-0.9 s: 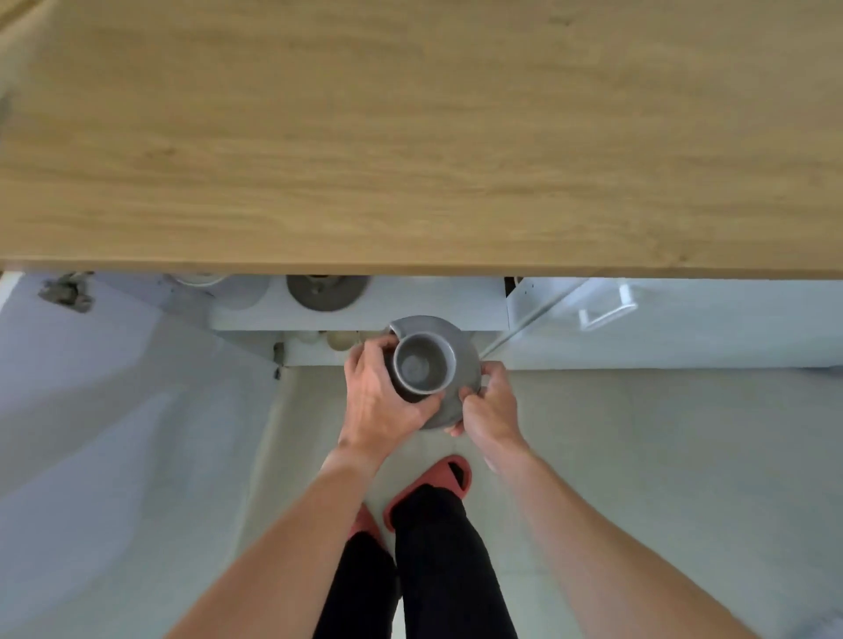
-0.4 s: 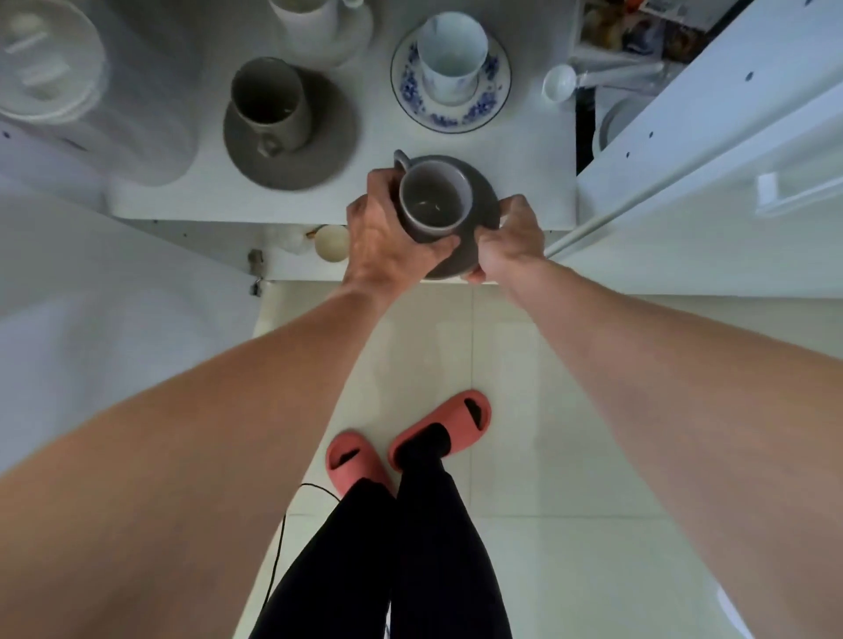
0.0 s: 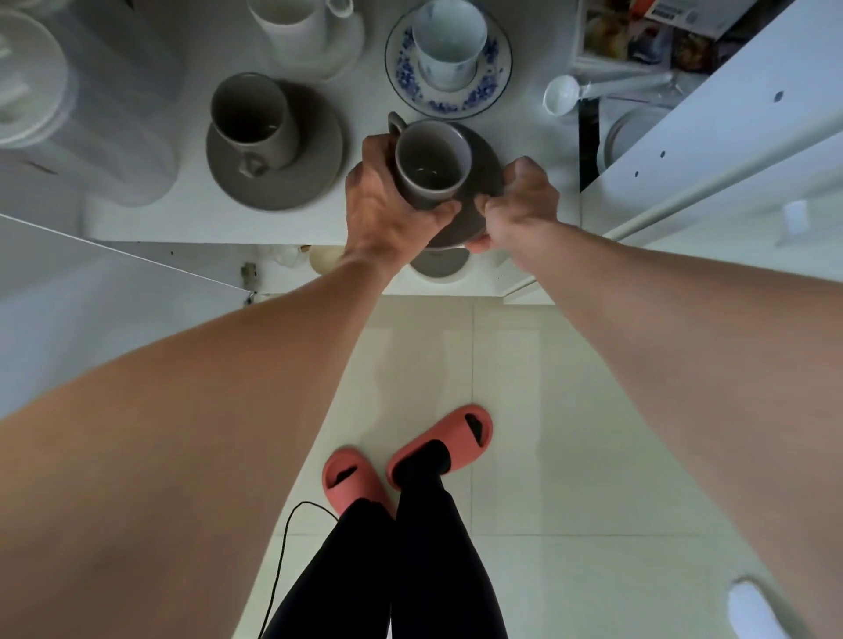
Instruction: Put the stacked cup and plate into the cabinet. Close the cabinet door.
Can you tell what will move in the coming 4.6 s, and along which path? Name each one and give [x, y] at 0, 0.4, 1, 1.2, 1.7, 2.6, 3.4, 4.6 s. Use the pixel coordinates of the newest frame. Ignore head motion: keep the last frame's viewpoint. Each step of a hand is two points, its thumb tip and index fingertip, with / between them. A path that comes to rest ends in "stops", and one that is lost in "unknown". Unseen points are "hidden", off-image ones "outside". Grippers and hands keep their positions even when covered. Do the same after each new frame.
gray cup: [432, 161] [432, 131] [421, 140] [421, 140] [421, 140] [421, 140] [421, 140] hidden
gray saucer plate: [444, 188] [445, 162] [429, 167] [429, 167] [429, 167] [429, 167] [429, 167] hidden
white cabinet door: [79, 296] [79, 296] [79, 296] [79, 296] [79, 296] outside [83, 561] [265, 248]
left hand: [460, 206]/[401, 146] [460, 176]/[401, 118] [424, 204]/[349, 149] [303, 305]/[250, 261] unknown
right hand: [479, 204]/[492, 188] [481, 178]/[499, 164] [463, 231]/[489, 207] [431, 364]/[469, 316] outside outside outside unknown

